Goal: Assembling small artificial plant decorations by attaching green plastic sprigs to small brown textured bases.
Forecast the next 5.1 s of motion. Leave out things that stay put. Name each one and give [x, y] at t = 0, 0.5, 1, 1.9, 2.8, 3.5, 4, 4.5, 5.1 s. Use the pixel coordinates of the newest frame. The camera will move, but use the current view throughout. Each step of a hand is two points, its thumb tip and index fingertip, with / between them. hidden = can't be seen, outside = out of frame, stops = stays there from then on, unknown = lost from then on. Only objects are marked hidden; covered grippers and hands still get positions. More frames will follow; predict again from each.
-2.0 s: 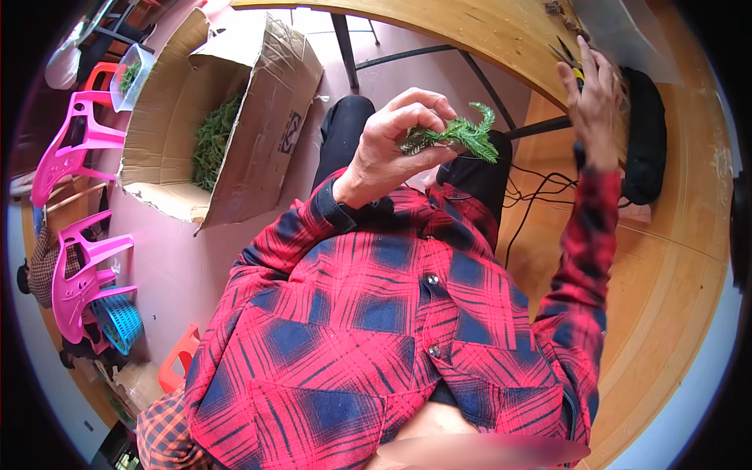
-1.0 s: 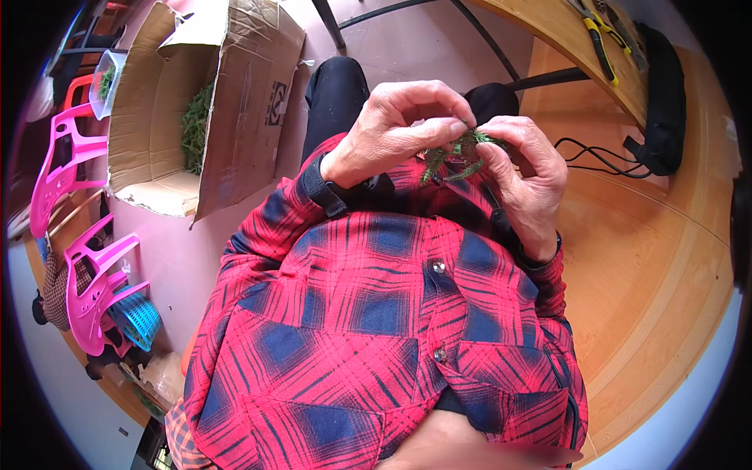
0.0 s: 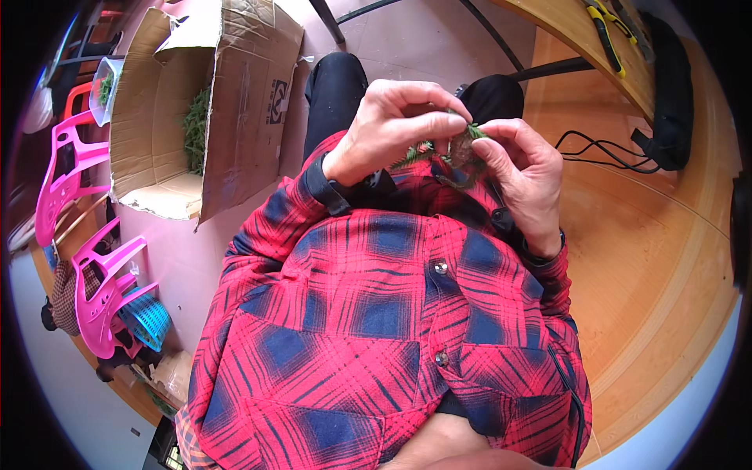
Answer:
green plastic sprig decoration with pine cone: [456, 150] [422, 83] [227, 81] hidden hidden hidden hidden hidden hidden
left hand: [456, 126]/[467, 116] [404, 75]/[414, 61] [197, 99]/[197, 82] [195, 116]/[185, 123] [368, 87]/[371, 55] [382, 104]/[387, 70] [367, 103]/[372, 68] [396, 100]/[403, 76] [389, 90]/[398, 62]
right hand: [477, 142]/[478, 130] [531, 106]/[522, 85] [473, 158]/[477, 146] [498, 108]/[502, 76] [541, 177]/[543, 167] [509, 183]/[514, 162] [516, 130]/[513, 62] unknown

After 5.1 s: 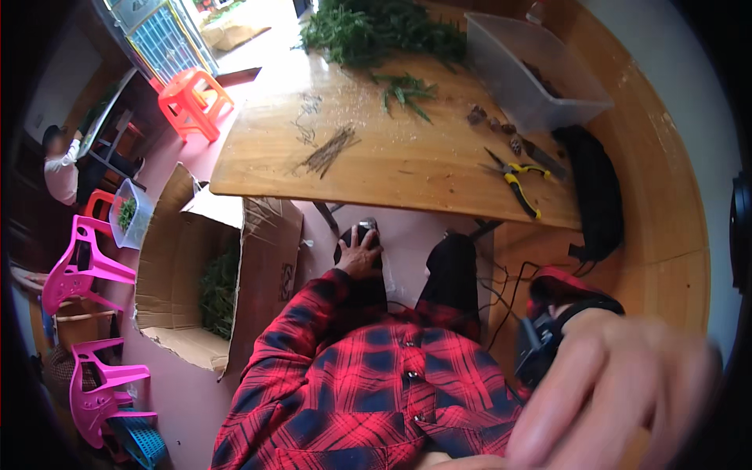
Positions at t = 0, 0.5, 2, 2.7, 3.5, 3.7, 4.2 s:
right hand: [536, 454]/[546, 416] outside/[268, 452] [379, 175]/[355, 157] [373, 171]/[353, 155] [368, 141]/[346, 128] [358, 130]/[338, 123] [352, 146]/[343, 140]

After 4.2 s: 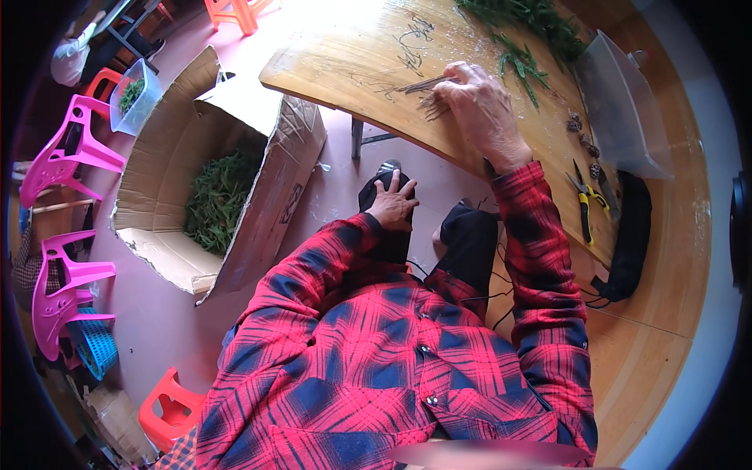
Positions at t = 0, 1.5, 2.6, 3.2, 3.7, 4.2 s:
small brown pine cone: hidden hidden [504, 243] [475, 257] [474, 257] [470, 261]
left hand: [407, 231]/[417, 202] [400, 229]/[411, 204] [487, 250]/[500, 223] [471, 266]/[480, 245] [468, 267]/[477, 246] [465, 271]/[470, 253]
right hand: [451, 94]/[441, 82] [451, 83]/[448, 74] [504, 260]/[515, 242] [499, 288]/[501, 275] [483, 290]/[480, 279] [479, 291]/[475, 282]

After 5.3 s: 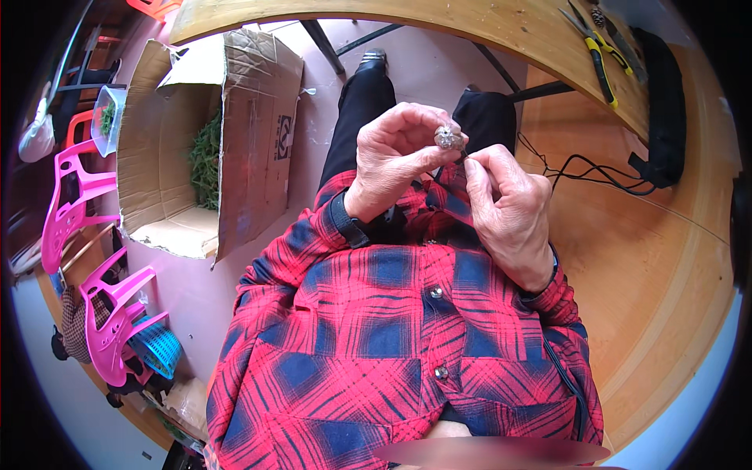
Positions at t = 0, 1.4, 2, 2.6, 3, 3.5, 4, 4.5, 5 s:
small brown pine cone: [448, 137] [444, 121] [444, 125] [439, 126] [441, 130] [439, 129] [437, 127] [436, 135] [433, 140]
thin brown wire stem: [463, 154] [454, 131] [452, 132] [448, 135] [448, 137] [445, 136] [445, 134] [434, 122] [442, 147]
left hand: [449, 154]/[443, 125] [449, 134]/[440, 108] [445, 141]/[440, 109] [440, 141]/[439, 107] [443, 146]/[442, 116] [436, 141]/[440, 118] [436, 140]/[431, 115] [434, 151]/[439, 122] [433, 151]/[434, 126]
right hand: [471, 163]/[474, 166] [458, 133]/[456, 144] [457, 139]/[459, 134] [456, 139]/[459, 142] [454, 140]/[459, 144] [452, 141]/[453, 146] [449, 143]/[451, 149] [450, 140]/[451, 138] [452, 155]/[448, 160]

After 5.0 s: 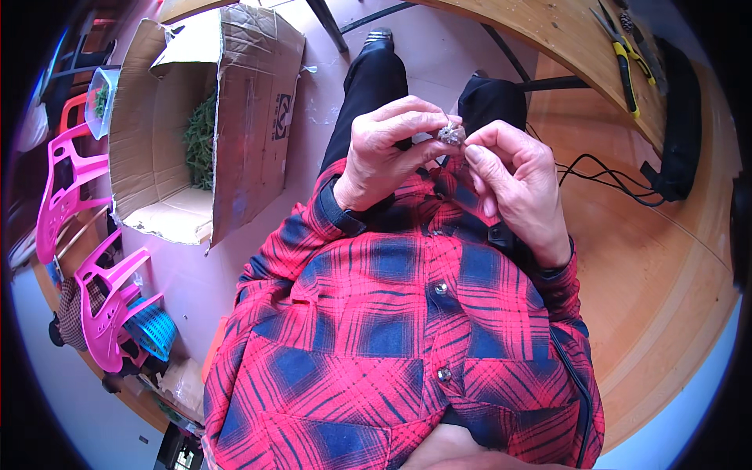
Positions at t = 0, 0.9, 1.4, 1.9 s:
small brown pine cone: [451, 135] [448, 154] [437, 134] [441, 130]
thin brown wire stem: [461, 143] [455, 150] [473, 159] [457, 163]
left hand: [450, 147]/[455, 120] [447, 165]/[457, 142] [440, 150]/[442, 125] [440, 146]/[441, 118]
right hand: [471, 153]/[466, 158] [472, 168]/[469, 167] [476, 183]/[475, 190] [468, 182]/[467, 188]

